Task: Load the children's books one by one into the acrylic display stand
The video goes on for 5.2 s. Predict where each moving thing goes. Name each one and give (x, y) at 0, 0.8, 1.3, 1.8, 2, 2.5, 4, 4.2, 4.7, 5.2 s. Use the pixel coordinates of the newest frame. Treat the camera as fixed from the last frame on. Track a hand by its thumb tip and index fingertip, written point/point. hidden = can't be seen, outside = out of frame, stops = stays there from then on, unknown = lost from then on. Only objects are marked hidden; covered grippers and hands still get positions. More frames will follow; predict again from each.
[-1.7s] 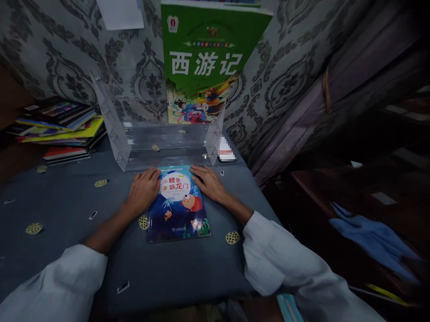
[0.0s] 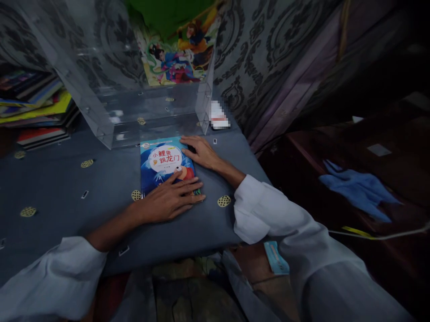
blue children's book with orange carp cover: (167, 168) (167, 168) (165, 177) (123, 193) (122, 192) (123, 190) (128, 187) (127, 181) stops
left hand: (192, 206)/(205, 199) (159, 170)/(157, 156) (156, 169)/(155, 161) (152, 176)/(143, 166) (160, 184)/(152, 167) (156, 178)/(150, 178) (133, 221)/(149, 193) (142, 211)/(155, 190) (146, 211)/(149, 194) (141, 211)/(149, 197)
right hand: (182, 151)/(177, 142) (182, 152)/(177, 144) (181, 155)/(177, 153) (165, 175)/(153, 170) (173, 162)/(163, 155) (179, 156)/(172, 149) (164, 168)/(155, 157) (160, 161)/(153, 154) (162, 177)/(153, 170) (164, 191)/(152, 188)

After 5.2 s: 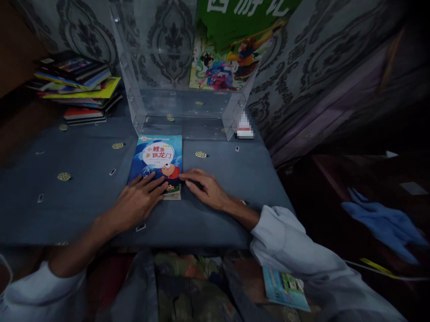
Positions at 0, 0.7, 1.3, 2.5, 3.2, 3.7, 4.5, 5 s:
blue children's book with orange carp cover: (156, 165) (156, 165) (156, 165) (156, 165) (155, 169) (159, 167) (189, 144) (188, 140)
left hand: (161, 196)/(168, 186) (166, 200)/(168, 186) (171, 179)/(176, 167) (149, 153)/(146, 142) (141, 143)/(139, 142) (141, 143)/(145, 142) (148, 117)/(160, 125) (152, 133)/(161, 141)
right hand: (187, 182)/(176, 178) (179, 198)/(175, 193) (177, 210)/(177, 208) (169, 165)/(172, 147) (175, 210)/(169, 163) (177, 210)/(180, 149) (204, 161)/(196, 152) (205, 163)/(195, 154)

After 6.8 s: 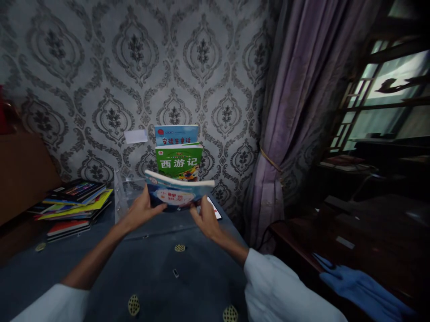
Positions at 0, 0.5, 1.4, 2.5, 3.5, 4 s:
blue children's book with orange carp cover: (177, 194) (177, 156) (177, 161) (178, 168) stops
right hand: (192, 204)/(191, 196) (193, 164)/(192, 158) (190, 166)/(195, 166) (194, 170)/(194, 159) (194, 169)/(193, 157) unknown

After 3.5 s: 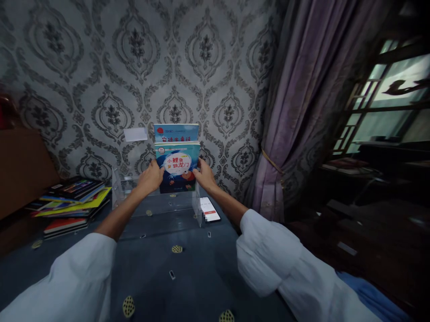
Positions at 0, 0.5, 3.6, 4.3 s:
left hand: (163, 167)/(157, 165) (162, 155)/(161, 149) (89, 189)/(80, 192) (82, 195)/(76, 194)

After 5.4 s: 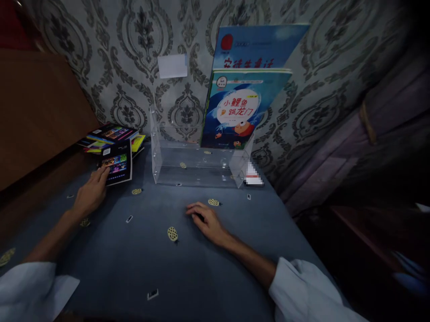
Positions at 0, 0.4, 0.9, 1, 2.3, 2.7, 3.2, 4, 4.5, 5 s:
black book with colorful thumbnails: (114, 165) (121, 196) (122, 201) (121, 207) (210, 226) stops
left hand: (103, 185)/(109, 169) (114, 203)/(120, 192) (129, 184)/(130, 177) (129, 186)/(131, 179) (198, 196)/(200, 190) (191, 195)/(196, 191) (191, 195)/(196, 191) (186, 196)/(189, 193) (198, 198)/(201, 195) (211, 198)/(220, 195)
right hand: (193, 215)/(185, 217) (193, 216)/(185, 217) (193, 216)/(185, 216) (193, 216)/(185, 216) (214, 201)/(208, 193) (193, 213)/(189, 200) (209, 207)/(207, 194) (216, 203)/(210, 194) (223, 201)/(215, 192) (225, 200)/(218, 186)

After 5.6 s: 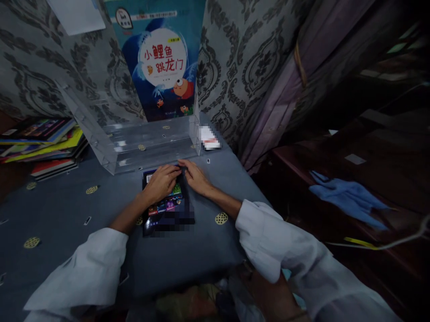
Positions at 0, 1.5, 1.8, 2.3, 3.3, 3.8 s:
left hand: (175, 177)/(183, 174) (154, 190)/(163, 184) (141, 185)/(150, 179) (136, 237)/(149, 225) (160, 218)/(162, 208) (158, 180)/(160, 171)
right hand: (186, 172)/(175, 161) (183, 173)/(173, 167) (180, 175)/(173, 170) (180, 175)/(173, 170) (180, 176)/(172, 170) (170, 188)/(164, 179)

